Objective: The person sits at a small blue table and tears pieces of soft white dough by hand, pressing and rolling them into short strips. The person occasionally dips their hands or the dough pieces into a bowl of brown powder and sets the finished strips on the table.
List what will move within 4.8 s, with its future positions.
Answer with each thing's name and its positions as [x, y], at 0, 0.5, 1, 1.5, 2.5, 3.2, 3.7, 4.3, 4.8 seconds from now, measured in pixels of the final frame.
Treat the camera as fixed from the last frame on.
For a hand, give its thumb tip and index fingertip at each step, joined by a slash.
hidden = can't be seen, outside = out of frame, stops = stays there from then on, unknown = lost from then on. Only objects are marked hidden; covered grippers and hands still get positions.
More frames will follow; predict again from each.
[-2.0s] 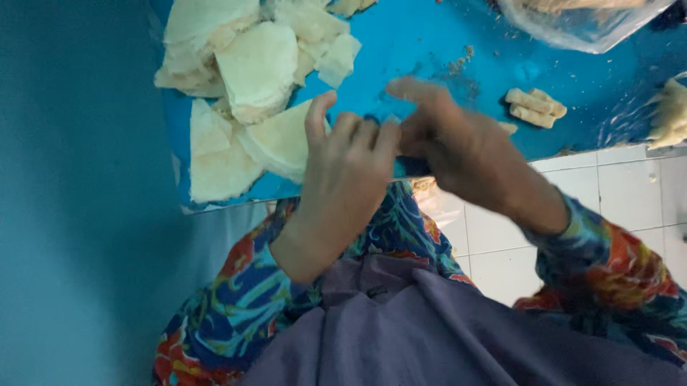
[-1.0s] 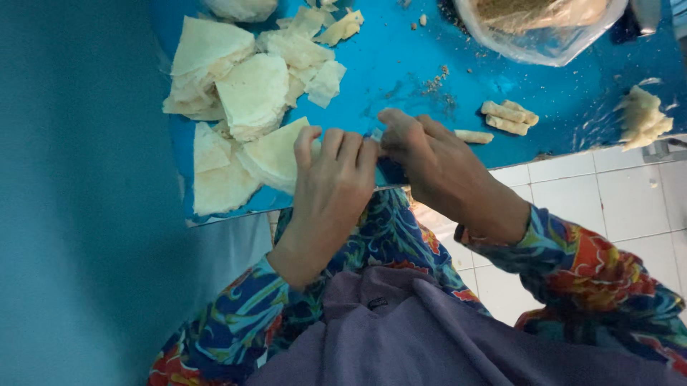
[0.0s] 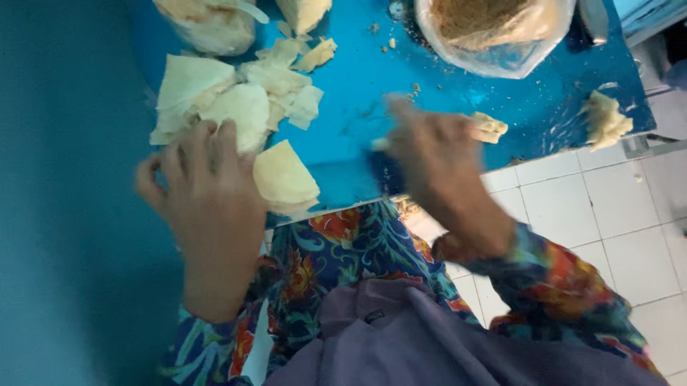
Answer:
thin dough wrapper roll: [384, 145] [421, 134] [456, 125] stops
thin dough wrapper: hidden hidden [273, 175] [270, 171] [406, 49] [369, 172] [369, 174] [378, 171] [378, 174]
left hand: [247, 158]/[228, 133] [215, 122]/[209, 122] [246, 172]/[241, 158] [255, 181]/[247, 166] [271, 181]/[251, 158] [358, 210]/[359, 191] [359, 209]/[360, 186] [368, 209]/[370, 184] [368, 209]/[363, 193]
right hand: [381, 143]/[387, 91] [420, 132]/[415, 71] [288, 200]/[263, 128] [299, 186]/[275, 135] [428, 84]/[433, 60] [630, 172]/[599, 132] [609, 157]/[587, 137] [397, 162]/[369, 130] [482, 135]/[442, 128]

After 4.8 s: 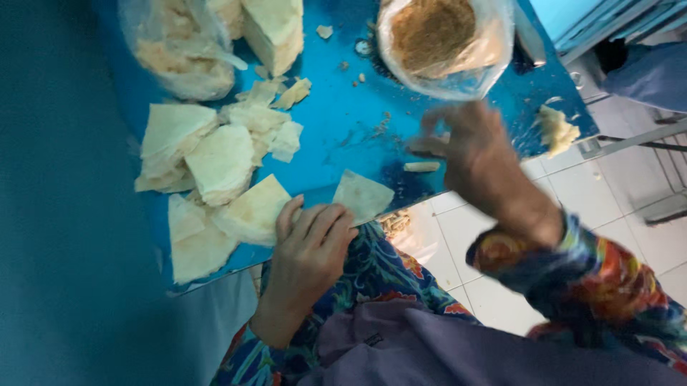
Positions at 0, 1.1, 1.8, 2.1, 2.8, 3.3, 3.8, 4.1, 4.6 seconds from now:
thin dough wrapper: [362, 197] [360, 198] [350, 207] [359, 198] [362, 195] [359, 191] [354, 187] stops
left hand: [356, 232]/[349, 218] [338, 216]/[328, 204] [340, 215]/[328, 211] [337, 212]/[327, 209] [359, 224]/[357, 207] [351, 216]/[355, 203] [348, 215]/[350, 197] [351, 201]/[350, 196] [347, 202]/[348, 190]
right hand: [452, 153]/[415, 149] [401, 52]/[399, 13] [352, 202]/[354, 185] [405, 202]/[375, 191] [391, 201]/[384, 181] [386, 230]/[367, 181] [373, 196]/[352, 156] [376, 197]/[355, 164] [379, 200]/[356, 163]

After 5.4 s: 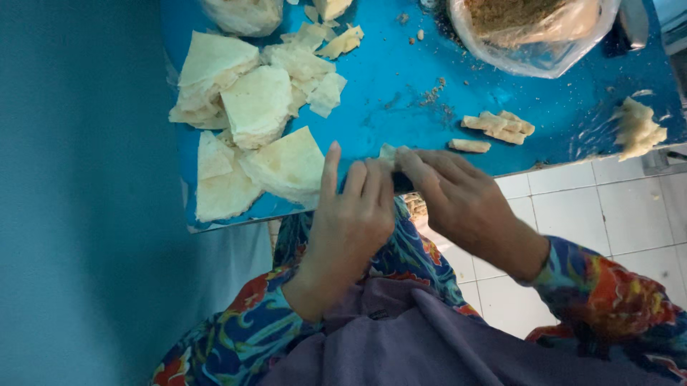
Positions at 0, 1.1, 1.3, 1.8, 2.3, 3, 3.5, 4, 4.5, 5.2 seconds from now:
thin dough wrapper: [390, 159] [500, 121] hidden hidden hidden hidden hidden hidden hidden hidden
thin dough wrapper: hidden [305, 158] [305, 158] [305, 158] [337, 141] [367, 164] [361, 159] [371, 167] [368, 168] [411, 90]
left hand: [373, 189]/[373, 172] [294, 183]/[291, 167] [291, 172]/[291, 162] [302, 167]/[298, 163] [302, 168]/[287, 138] [346, 163]/[348, 136] [363, 166]/[351, 134] [383, 192]/[372, 147] [364, 183]/[359, 152] [285, 142]/[279, 139]
right hand: [423, 185]/[404, 152] [514, 124]/[549, 73] [495, 137]/[506, 88] [425, 149]/[431, 82] [352, 128]/[344, 84] [385, 160]/[388, 104] [375, 186]/[388, 108] [389, 177]/[391, 116] [383, 192]/[387, 131] [444, 117]/[426, 95]

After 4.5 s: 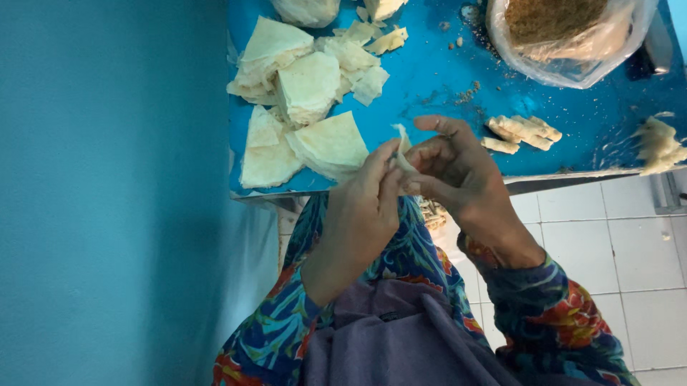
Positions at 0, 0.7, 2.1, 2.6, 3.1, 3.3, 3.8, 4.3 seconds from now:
thin dough wrapper: [405, 153] [455, 81] [423, 155] stops
left hand: [397, 170]/[395, 141] [326, 126]/[320, 123] [395, 194]/[403, 171] [402, 193]/[406, 170] [390, 186]/[397, 171] [378, 170]/[373, 170] [391, 173]/[387, 162] [381, 166]/[383, 171]
right hand: [413, 181]/[422, 125] [479, 114]/[467, 89] [592, 183]/[550, 161] [447, 148]/[422, 118] [624, 177]/[578, 151] [673, 210]/[640, 171] [604, 173]/[554, 148] [474, 164]/[435, 120]

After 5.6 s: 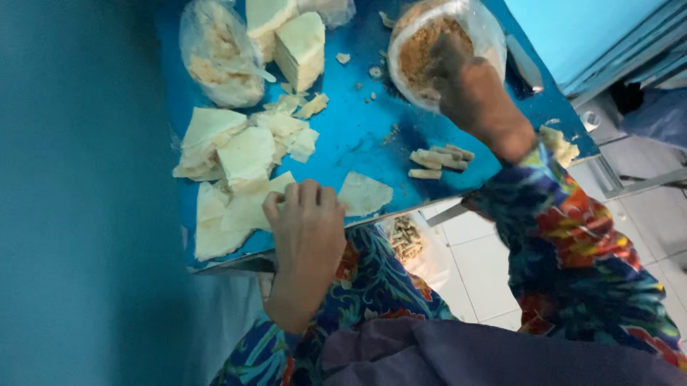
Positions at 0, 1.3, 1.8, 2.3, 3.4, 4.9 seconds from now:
left hand: [342, 205]/[327, 204] [333, 222]/[343, 202] [344, 211]/[351, 207] [345, 207]/[346, 205] [350, 217]/[357, 204] [343, 196]/[349, 188]
right hand: [437, 87]/[438, 47] [410, 77]/[414, 33] [428, 87]/[432, 61] [385, 202]/[364, 189] [392, 203]/[367, 168] [382, 199]/[355, 155]

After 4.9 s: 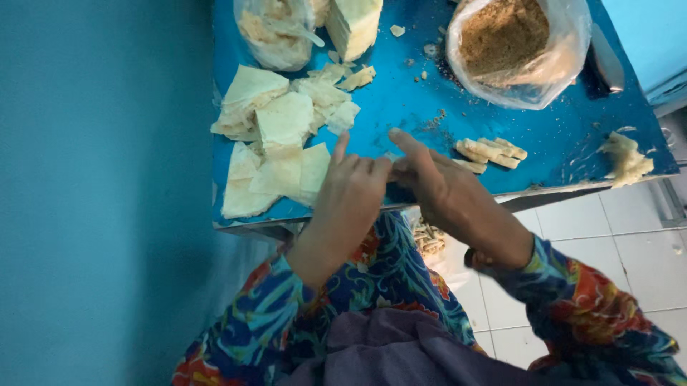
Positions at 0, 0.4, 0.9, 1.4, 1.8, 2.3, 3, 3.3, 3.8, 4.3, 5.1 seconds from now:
thin dough wrapper: [392, 167] [390, 173] [389, 166] [382, 153] [485, 127] [473, 119] stops
thin dough wrapper: [278, 172] [278, 172] [278, 172] [282, 166] [285, 162] [289, 157] [297, 168] [347, 164] [431, 144] [395, 165] [391, 171]
left hand: [375, 178]/[382, 170] [381, 176]/[385, 173] [373, 191]/[374, 178] [333, 178]/[322, 167] [319, 178]/[314, 175] [302, 180]/[300, 179] [276, 166]/[269, 164] [339, 149]/[339, 143] [371, 155]/[372, 124] [376, 200]/[383, 185] [375, 204]/[378, 185]
right hand: [415, 186]/[395, 135] [402, 176]/[396, 123] [414, 186]/[397, 148] [394, 162]/[383, 108] [495, 139]/[513, 86] [373, 194]/[360, 142] [337, 169]/[320, 128] [371, 168]/[377, 92] [443, 139]/[476, 78] [550, 175]/[561, 132] [426, 171]/[390, 154]

